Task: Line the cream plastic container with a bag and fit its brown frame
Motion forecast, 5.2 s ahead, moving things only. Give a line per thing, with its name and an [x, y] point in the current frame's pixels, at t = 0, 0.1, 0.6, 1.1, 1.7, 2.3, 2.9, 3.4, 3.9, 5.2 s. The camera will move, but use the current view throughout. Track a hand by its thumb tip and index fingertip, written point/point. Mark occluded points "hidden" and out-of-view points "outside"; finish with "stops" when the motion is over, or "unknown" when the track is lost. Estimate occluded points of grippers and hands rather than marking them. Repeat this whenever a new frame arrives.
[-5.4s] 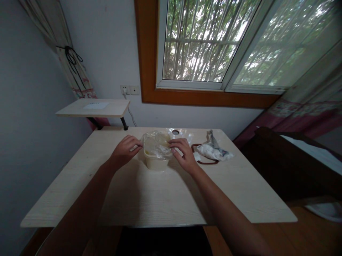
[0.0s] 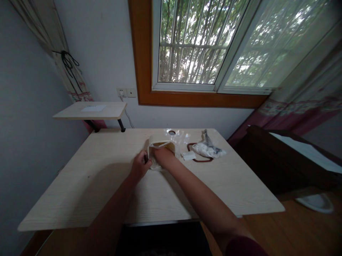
cream plastic container: [162, 151] [162, 151] [162, 156] [163, 155] [162, 156] [161, 153] [157, 146] [153, 143] [158, 147] [165, 153]
clear plastic bag: [162, 150] [162, 150] [162, 156] [163, 155] [162, 155] [161, 153] [157, 146] [153, 143] [159, 146] [165, 151]
left hand: [150, 160]/[147, 160] [149, 159]/[146, 160] [150, 156]/[148, 147] [150, 159]/[152, 143] [150, 160]/[153, 142] [150, 154]/[151, 138] [144, 146]/[144, 136] [142, 144]/[143, 136] [146, 146]/[145, 137] [153, 153]/[154, 140]

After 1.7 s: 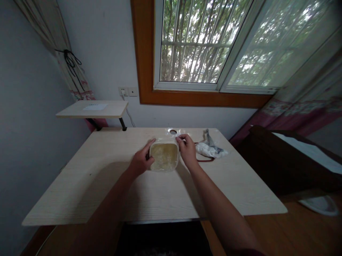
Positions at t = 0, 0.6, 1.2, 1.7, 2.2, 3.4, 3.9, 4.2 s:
cream plastic container: [164, 155] [163, 152] [158, 145] [154, 142] [159, 146] [166, 152] stops
clear plastic bag: [164, 154] [163, 152] [158, 145] [154, 142] [160, 145] [166, 150] stops
left hand: [151, 159]/[154, 140] [151, 153]/[153, 137] [146, 144]/[145, 135] [143, 142]/[144, 135] [147, 145]/[146, 136] [155, 152]/[155, 139] [155, 152]/[156, 139] [156, 157]/[158, 141]
right hand: [178, 138]/[178, 139] [174, 139]/[172, 138] [174, 147]/[174, 141] [168, 154]/[170, 146] [180, 142]/[177, 140] [160, 153]/[159, 150] [160, 148]/[158, 149] [160, 152]/[158, 148]

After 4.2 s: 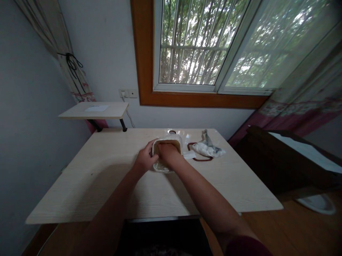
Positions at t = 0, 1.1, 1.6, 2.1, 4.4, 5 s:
cream plastic container: [166, 154] [167, 153] [169, 155] [165, 151] [146, 159] [144, 163]
clear plastic bag: [167, 152] [167, 150] [170, 153] [165, 149] [146, 157] [144, 162]
left hand: [156, 156]/[157, 141] [155, 151]/[156, 140] [158, 155]/[160, 142] [154, 150]/[154, 139] [155, 158]/[155, 159] [153, 148]/[154, 144]
right hand: [160, 152]/[158, 148] [158, 161]/[156, 160] unknown

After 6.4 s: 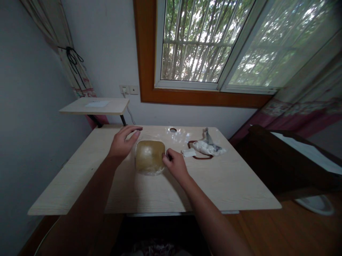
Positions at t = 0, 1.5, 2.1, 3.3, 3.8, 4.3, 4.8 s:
cream plastic container: [150, 156] [159, 150] stops
clear plastic bag: [150, 155] [159, 146] stops
left hand: [139, 132]/[142, 130] [146, 138]/[152, 137] [144, 145]/[143, 140] [141, 149]/[138, 144] [146, 134]/[151, 129] [147, 140]/[150, 141] [149, 142]/[145, 147]
right hand: [163, 156]/[167, 161] [170, 137]/[166, 139] [179, 139]/[176, 137] [174, 159]/[178, 149] [181, 142]/[177, 134] [177, 140]/[171, 138] [171, 145]/[173, 138]

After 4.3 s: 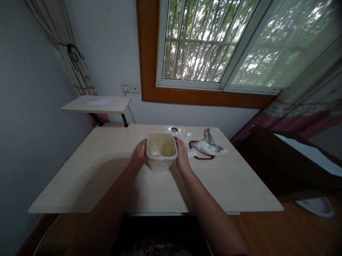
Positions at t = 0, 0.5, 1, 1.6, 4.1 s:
cream plastic container: [161, 151] [161, 152] [161, 144] [167, 148] [170, 155]
clear plastic bag: [161, 148] [161, 148] [161, 144] [167, 146] [170, 153]
left hand: [148, 140]/[151, 141] [150, 141]/[146, 146] [150, 143]/[146, 144] [157, 151]/[153, 152] [158, 155]/[157, 155]
right hand: [178, 139]/[173, 137] [172, 145]/[174, 138] [174, 144]/[172, 137] [159, 155]/[157, 155] [160, 147]/[158, 146]

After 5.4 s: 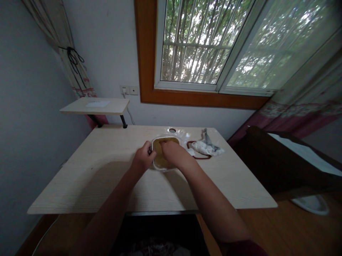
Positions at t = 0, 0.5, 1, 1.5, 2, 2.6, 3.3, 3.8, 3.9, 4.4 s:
cream plastic container: [166, 153] [170, 155] [173, 157] [173, 158] [172, 157] [171, 156] [166, 154] [165, 156] [164, 156] [161, 153]
clear plastic bag: [166, 152] [170, 155] [173, 156] [172, 157] [172, 157] [170, 154] [165, 154] [165, 156] [164, 156] [160, 153]
left hand: [154, 151]/[150, 152] [158, 155]/[157, 154] [161, 157]/[161, 155] [160, 157]/[160, 156] [160, 159]/[159, 158] [158, 155]/[157, 154] [153, 150]/[150, 152] [153, 151]/[149, 152] [153, 150]/[149, 151] [149, 144]/[145, 145]

